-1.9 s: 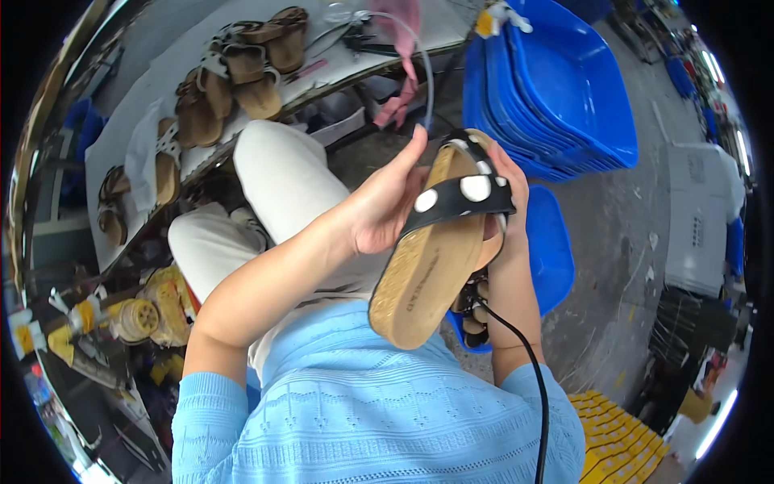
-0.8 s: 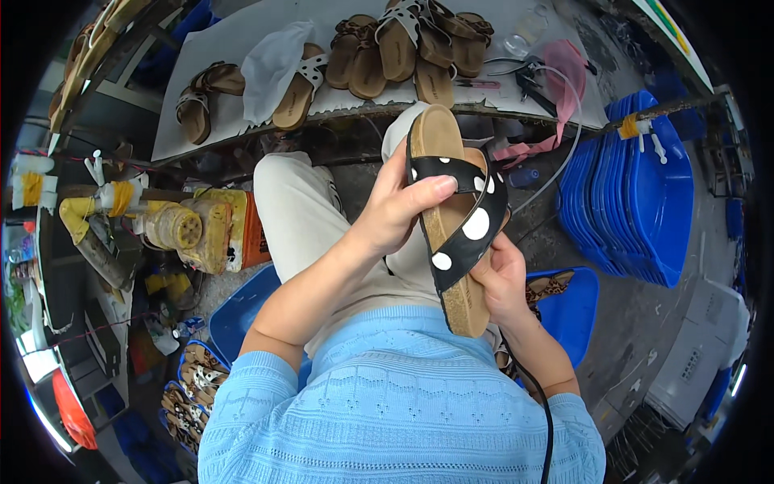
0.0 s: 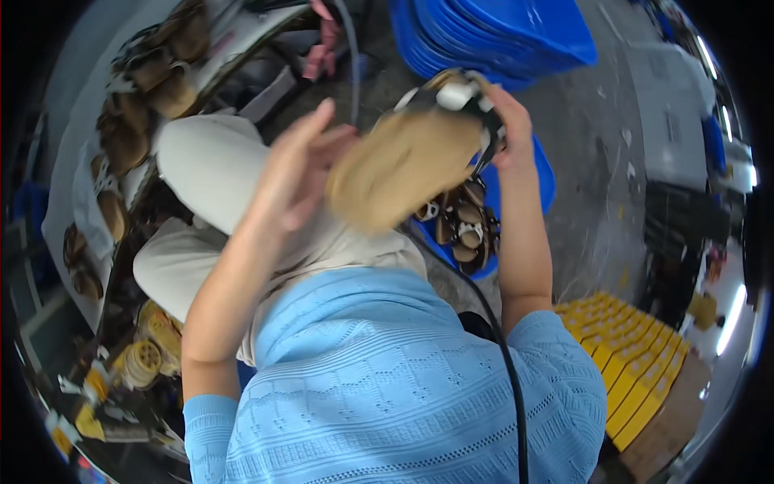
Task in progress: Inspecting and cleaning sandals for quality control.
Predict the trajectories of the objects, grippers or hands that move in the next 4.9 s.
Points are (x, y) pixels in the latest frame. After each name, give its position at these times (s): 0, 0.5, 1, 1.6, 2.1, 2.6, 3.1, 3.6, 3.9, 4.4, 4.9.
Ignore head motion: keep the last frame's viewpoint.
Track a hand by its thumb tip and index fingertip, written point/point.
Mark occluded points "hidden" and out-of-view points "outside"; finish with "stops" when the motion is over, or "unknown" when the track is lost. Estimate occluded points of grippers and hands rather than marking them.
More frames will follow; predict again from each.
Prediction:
black polka-dot cross-strap sandal: (411, 155) (529, 206) hidden hidden hidden hidden hidden hidden hidden hidden hidden
white cross-strap sandal with black dots: hidden hidden hidden hidden (82, 280) (149, 281) (168, 305) (194, 295) (196, 283) (178, 245) (181, 237)
left hand: (315, 106)/(347, 119) (191, 143)/(197, 132) (59, 200)/(56, 192) unknown
right hand: (490, 98)/(473, 91) (520, 202)/(516, 198) (437, 72)/(439, 66) unknown

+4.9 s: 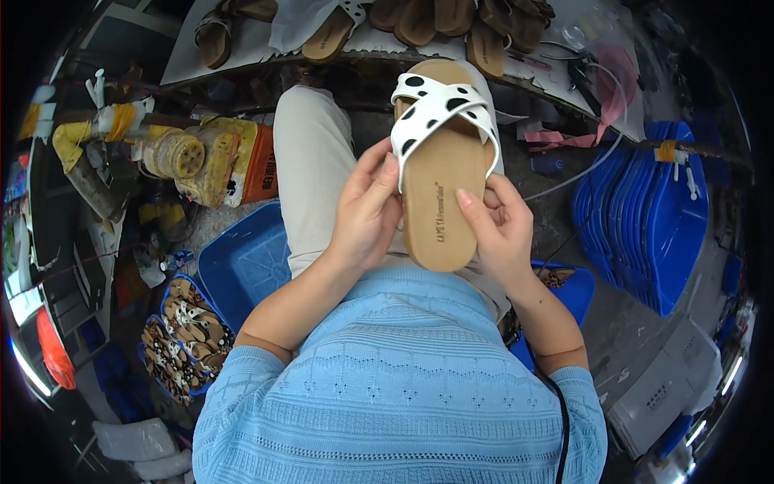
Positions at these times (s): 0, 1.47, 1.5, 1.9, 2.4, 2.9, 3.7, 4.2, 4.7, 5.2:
white cross-strap sandal with black dots: (443, 160) (549, 333) (546, 329) (536, 324) stops
black polka-dot cross-strap sandal: hidden hidden hidden hidden hidden hidden (462, 145) (420, 170) (418, 223) (429, 218)
left hand: (389, 154)/(414, 141) (505, 190)/(532, 151) (507, 189)/(535, 150) (514, 89)/(560, 57) unknown
right hand: (460, 195)/(456, 175) (544, 344)/(544, 345) (540, 338)/(539, 339) (506, 261)/(508, 258) (483, 249)/(484, 247) (569, 231)/(566, 230) (467, 213)/(441, 194) (438, 241)/(423, 226) (435, 276)/(433, 265) (442, 264)/(429, 255)

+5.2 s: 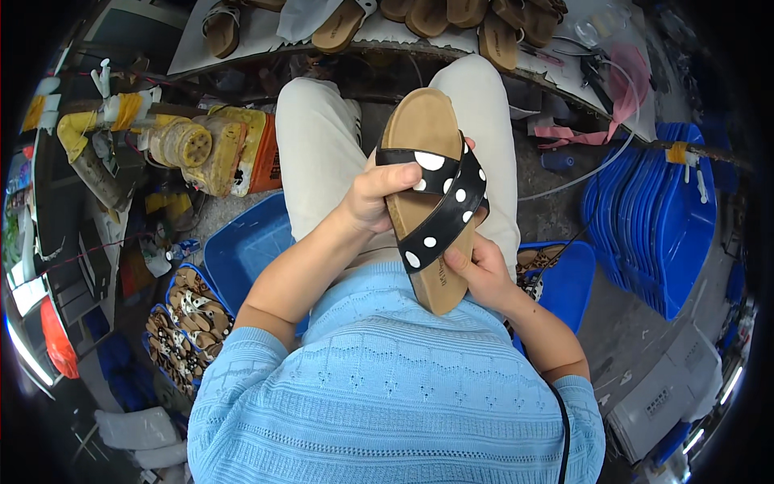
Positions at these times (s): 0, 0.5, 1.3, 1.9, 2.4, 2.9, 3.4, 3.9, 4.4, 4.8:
black polka-dot cross-strap sandal: (432, 201) (448, 196) (601, 288) hidden hidden hidden hidden hidden hidden hidden
black polka-dot cross-strap sandal: hidden hidden hidden hidden hidden hidden (486, 138) (475, 143) (438, 186) (442, 180)
left hand: (405, 161)/(453, 113) (415, 87)/(484, 122) (456, 97)/(469, 107) unknown
right hand: (446, 250)/(432, 241) (528, 179)/(496, 191) (608, 328)/(608, 322) (552, 252)/(553, 250) (607, 196)/(606, 194) (630, 217)/(627, 101) (517, 207)/(484, 198) (485, 223)/(459, 202) (468, 258)/(453, 230) (469, 245)/(451, 228)

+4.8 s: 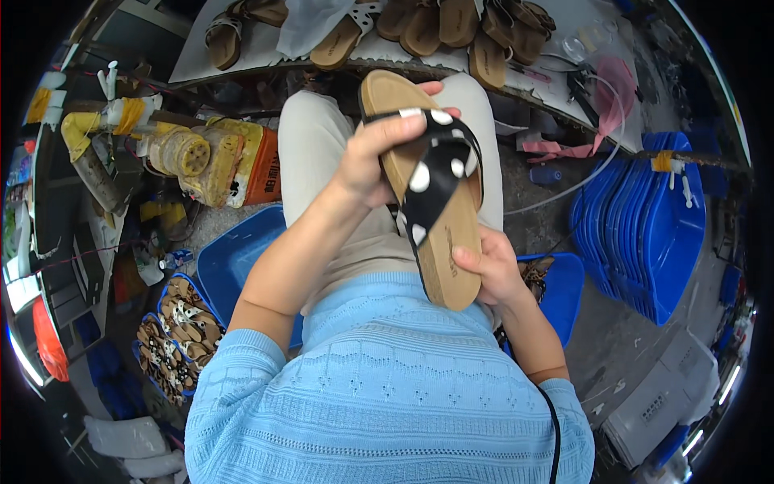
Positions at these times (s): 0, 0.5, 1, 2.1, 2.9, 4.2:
black polka-dot cross-strap sandal: (429, 188) (439, 169) (453, 145) (545, 326) (522, 292) hidden
left hand: (411, 114)/(440, 91) (385, 81)/(427, 103) (461, 171)/(430, 140) (662, 13)/(657, 7) unknown
right hand: (455, 249)/(438, 233) (486, 197)/(449, 201) (427, 239)/(462, 192) (554, 340)/(557, 333) (509, 316)/(509, 319) (596, 296)/(597, 297)

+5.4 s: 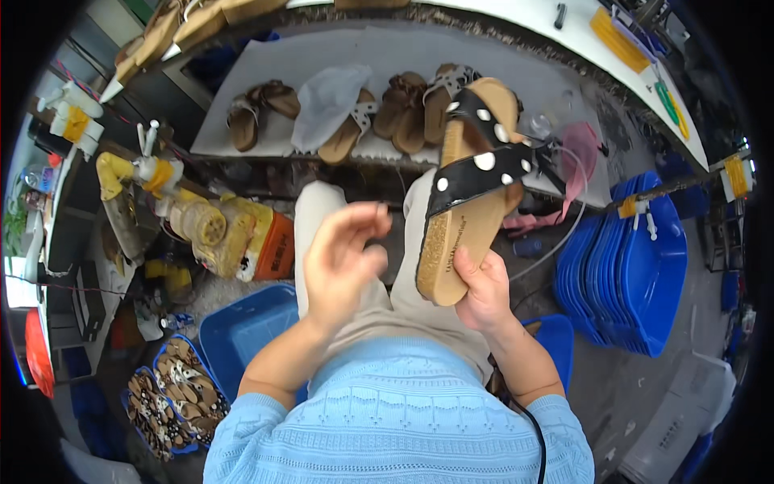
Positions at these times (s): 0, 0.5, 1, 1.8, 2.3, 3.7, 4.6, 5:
black polka-dot cross-strap sandal: (472, 188) (395, 236) (389, 252) (410, 235) (402, 242) (455, 264) (510, 286) (497, 277)
left hand: (398, 256)/(382, 209) (383, 244)/(422, 221) (297, 217)/(389, 173) (346, 206)/(396, 182) (400, 228)/(365, 202) (411, 239)/(397, 209) (502, 283)/(465, 199) unknown
right hand: (461, 249)/(439, 238) (415, 289)/(395, 287) (419, 307)/(402, 303) (426, 294)/(416, 286) (426, 300)/(440, 278) (503, 287)/(518, 266) (543, 313)/(560, 308) (537, 306)/(556, 299)

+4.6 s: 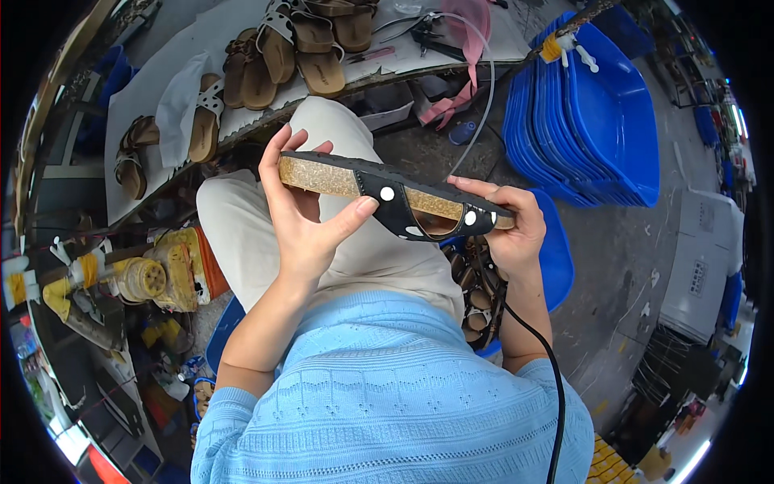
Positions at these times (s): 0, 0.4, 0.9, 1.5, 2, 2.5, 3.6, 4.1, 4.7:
black polka-dot cross-strap sandal: (397, 197) (382, 191) (373, 173) (373, 180) (351, 206) (355, 202) (328, 205) stops
black marker pen: hidden hidden hidden hidden outside outside (402, 132) (378, 146) (377, 151)
black pen cap: hidden hidden hidden hidden hidden hidden (330, 195) (349, 206) (350, 208)
right hand: (471, 209)/(488, 196) (454, 204)/(475, 187) (446, 200)/(461, 156) (444, 207)/(458, 168) (462, 117)/(457, 104) outside (398, 121)/(397, 122) (357, 150)/(362, 151) (355, 158)/(361, 157)

